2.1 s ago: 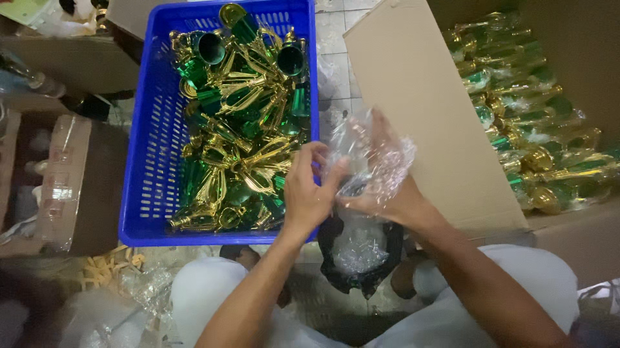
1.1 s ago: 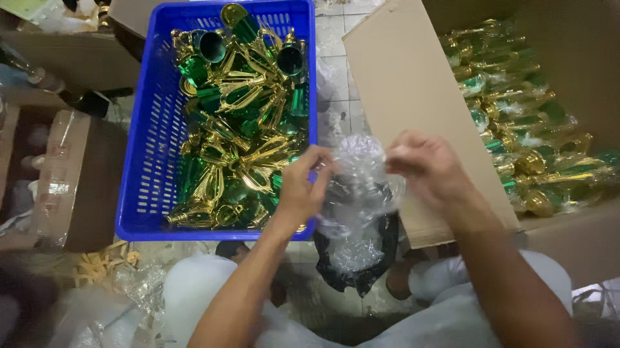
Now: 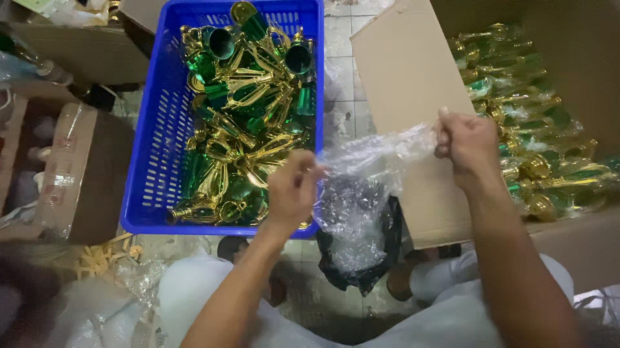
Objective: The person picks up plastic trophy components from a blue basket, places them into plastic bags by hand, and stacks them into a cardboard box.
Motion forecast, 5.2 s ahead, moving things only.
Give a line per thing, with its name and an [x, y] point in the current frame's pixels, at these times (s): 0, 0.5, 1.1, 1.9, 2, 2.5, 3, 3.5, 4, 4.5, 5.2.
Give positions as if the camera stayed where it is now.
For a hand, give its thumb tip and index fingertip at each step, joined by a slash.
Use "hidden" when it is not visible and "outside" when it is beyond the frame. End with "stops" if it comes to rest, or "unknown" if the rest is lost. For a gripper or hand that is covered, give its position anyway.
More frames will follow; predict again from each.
clear plastic bag: [370, 174] [369, 143] [377, 169] [347, 183] [343, 175] [338, 132] [287, 117] [133, 148] [119, 141] [142, 153] [117, 168]
green and gold trophy cup: [258, 174] [258, 174] [258, 174] [258, 174] [258, 174] [258, 174] [258, 174] [258, 174] [268, 184] [250, 142] [180, 133]
left hand: [322, 173]/[322, 171] [310, 157]/[297, 144] [337, 179]/[340, 168] [302, 151]/[301, 154] [274, 136]/[277, 141] [362, 192]/[342, 174] [267, 162]/[268, 159] [105, 170]/[102, 160] [97, 166]/[105, 155] [166, 152]/[172, 145] [127, 161]/[135, 158]
right hand: [444, 120]/[433, 133] [427, 130]/[420, 160] [419, 133]/[414, 165] [401, 141]/[408, 187] [408, 136]/[410, 177] [374, 144]/[361, 120] [354, 156]/[325, 136] [297, 178]/[291, 174] [295, 188]/[276, 183] [261, 132]/[251, 133] [224, 69]/[227, 93]

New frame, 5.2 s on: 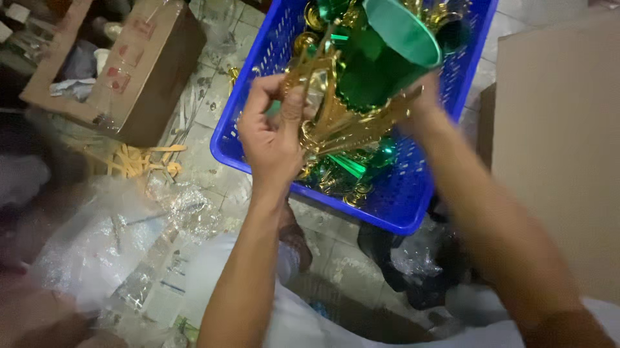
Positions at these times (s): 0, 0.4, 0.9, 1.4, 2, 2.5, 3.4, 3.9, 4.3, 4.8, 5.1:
clear plastic bag: [281, 97] [258, 59] [270, 48] [273, 46] [273, 52] [270, 43] [450, 142] [452, 141] [461, 153] [474, 144] [470, 140]
green and gold trophy cup: [360, 82] [316, 55] [314, 50] [315, 53] [317, 56] [334, 52] [510, 178] [539, 182] [562, 182] [555, 180] [543, 180]
round gold trophy lid: hidden hidden hidden hidden hidden hidden [593, 137] outside outside outside outside
left hand: [300, 94]/[301, 92] [249, 72]/[247, 73] [257, 60]/[254, 65] [259, 57]/[257, 61] [260, 62]/[257, 65] [284, 65]/[282, 65] [451, 157]/[446, 155] [473, 155]/[468, 158] [500, 160]/[493, 166] [489, 162]/[483, 168] [481, 159]/[475, 165]
right hand: [427, 22]/[404, 50] [323, 82]/[322, 97] [327, 140]/[330, 148] [348, 167]/[352, 173] [364, 217]/[370, 223] [370, 209]/[368, 207] [597, 151]/[613, 117] [585, 183]/outside [601, 173]/outside [587, 166]/outside [575, 166]/outside

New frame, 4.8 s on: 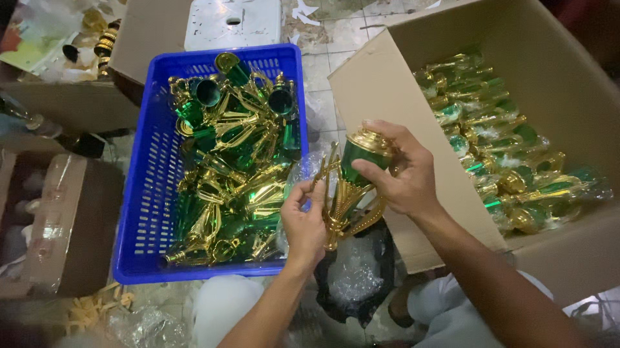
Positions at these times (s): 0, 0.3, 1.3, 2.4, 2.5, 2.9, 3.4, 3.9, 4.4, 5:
clear plastic bag: [305, 179] [302, 177] [301, 165] [309, 201] [347, 178] [355, 156] [348, 170] [329, 201] [307, 222] [292, 181]
green and gold trophy cup: [355, 184] [349, 186] [425, 142] [307, 198] [343, 175] [353, 163] [350, 162] [331, 198] [312, 212] [295, 190]
round gold trophy lid: [371, 142] [365, 148] [492, 112] [336, 184] [393, 159] [406, 149] [404, 144] [330, 176] [309, 195] [292, 178]
left hand: [322, 186]/[324, 192] [316, 187]/[319, 192] [286, 177]/[279, 181] [387, 237]/[394, 230] [393, 249]/[392, 245] [343, 199]/[344, 211] [379, 226]/[365, 250] [323, 185]/[312, 179] [305, 176]/[284, 177] [336, 193]/[333, 191]
right hand: [356, 168]/[370, 128] [349, 172]/[363, 132] [411, 159]/[496, 104] [330, 194]/[369, 166] [349, 174]/[396, 150] [362, 162]/[393, 150] [348, 171]/[415, 145] [316, 199]/[334, 171] [303, 224]/[310, 203] [316, 203]/[322, 196]

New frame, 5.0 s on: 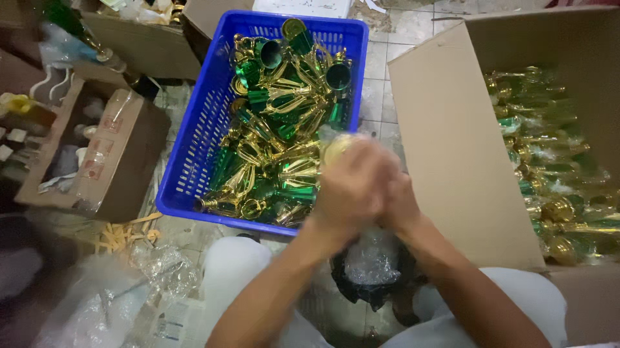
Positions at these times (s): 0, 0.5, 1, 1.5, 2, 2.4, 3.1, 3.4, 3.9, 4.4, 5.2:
clear plastic bag: [344, 150] [409, 115] [414, 114] [404, 137] [380, 144] [400, 151] [407, 167] [403, 172] [396, 175] [399, 188] [413, 194]
green and gold trophy cup: [341, 162] [404, 122] [404, 128] [387, 140] [367, 154] [394, 170] [397, 170] [391, 175] [394, 173] [382, 180] [411, 203]
round gold trophy lid: [341, 150] [471, 115] [469, 126] [437, 131] [370, 137] [393, 142] [397, 156] [388, 163] [386, 144] [385, 147] [412, 166]
left hand: [390, 168]/[387, 165] [400, 177]/[394, 177] [418, 198]/[386, 190] [422, 222]/[394, 211] [391, 166]/[401, 157] [424, 181]/[400, 148] [416, 180]/[430, 176] [408, 183]/[419, 181] [379, 147]/[387, 138] [386, 169]/[399, 159] [360, 198]/[355, 202]
right hand: [357, 180]/[367, 172] [393, 145]/[433, 142] [394, 150]/[462, 133] [379, 154]/[444, 136] [377, 168]/[390, 158] [404, 173]/[418, 173] [411, 186]/[414, 186] [401, 195]/[408, 201] [414, 207]/[426, 218] [431, 182]/[431, 185] [483, 199]/[473, 201]

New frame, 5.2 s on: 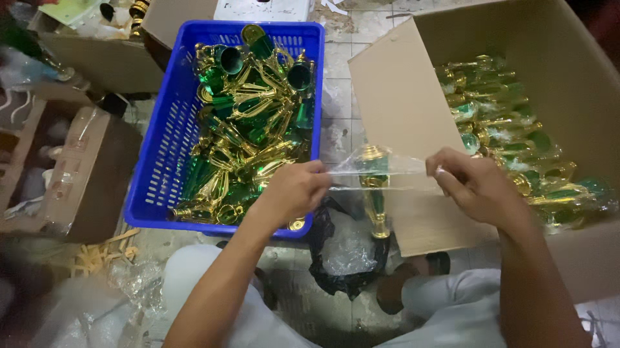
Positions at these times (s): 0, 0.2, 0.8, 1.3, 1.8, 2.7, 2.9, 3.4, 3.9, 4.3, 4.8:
clear plastic bag: [376, 182] [363, 189] [349, 177] [374, 235] [367, 219] [349, 213] [342, 221] [345, 226] [346, 226] [356, 226] [346, 216]
green and gold trophy cup: [375, 190] [361, 199] [348, 187] [375, 240] [367, 222] [352, 213] [340, 225] [345, 231] [343, 230] [356, 229] [345, 218]
round gold trophy lid: [372, 155] [362, 162] [351, 149] hidden hidden [356, 177] [360, 178] [356, 176] [352, 175] [352, 170] [351, 164]
left hand: [326, 191]/[322, 195] [331, 188]/[315, 189] [317, 161]/[309, 153] [353, 185]/[351, 178] [355, 188]/[357, 182] [354, 200]/[357, 191] [342, 199]/[348, 182] [358, 194]/[358, 181] [354, 200]/[354, 191] [343, 193]/[345, 190] [343, 197]/[343, 202]
right hand: [439, 179]/[430, 182] [437, 193]/[418, 199] [400, 181]/[403, 167] [387, 174]/[378, 204] [363, 189]/[363, 182] [345, 205]/[339, 197] [350, 198]/[344, 191] [352, 186]/[342, 186] [347, 188]/[338, 191] [345, 178]/[341, 182] [345, 179]/[345, 182]

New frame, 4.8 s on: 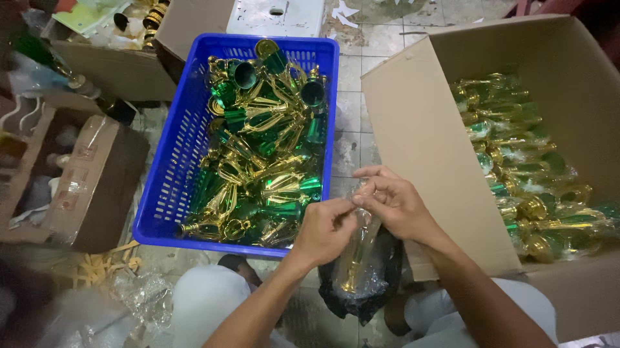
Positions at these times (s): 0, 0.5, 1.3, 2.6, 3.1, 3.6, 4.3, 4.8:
clear plastic bag: [360, 240] [369, 241] [364, 228] [362, 221] [362, 220] [355, 230] [335, 222] [322, 216]
green and gold trophy cup: [359, 242] [370, 241] [365, 232] [361, 221] [362, 223] [353, 235] [333, 225] [322, 221]
round gold trophy lid: [366, 186] [363, 188] [368, 184] [365, 179] [360, 180] [361, 185] [340, 179] [318, 177]
left hand: [357, 220]/[357, 225] [368, 223]/[364, 228] [355, 210]/[359, 220] [355, 216]/[363, 217] [359, 217]/[361, 216] [349, 214]/[357, 208] [334, 201]/[334, 198] [303, 191]/[301, 189]
right hand: [360, 201]/[359, 203] [357, 206]/[358, 207] [367, 215]/[357, 209] [371, 215]/[363, 205] [366, 220]/[364, 209] [361, 215]/[367, 215] [351, 213]/[348, 213] [336, 219]/[337, 220]

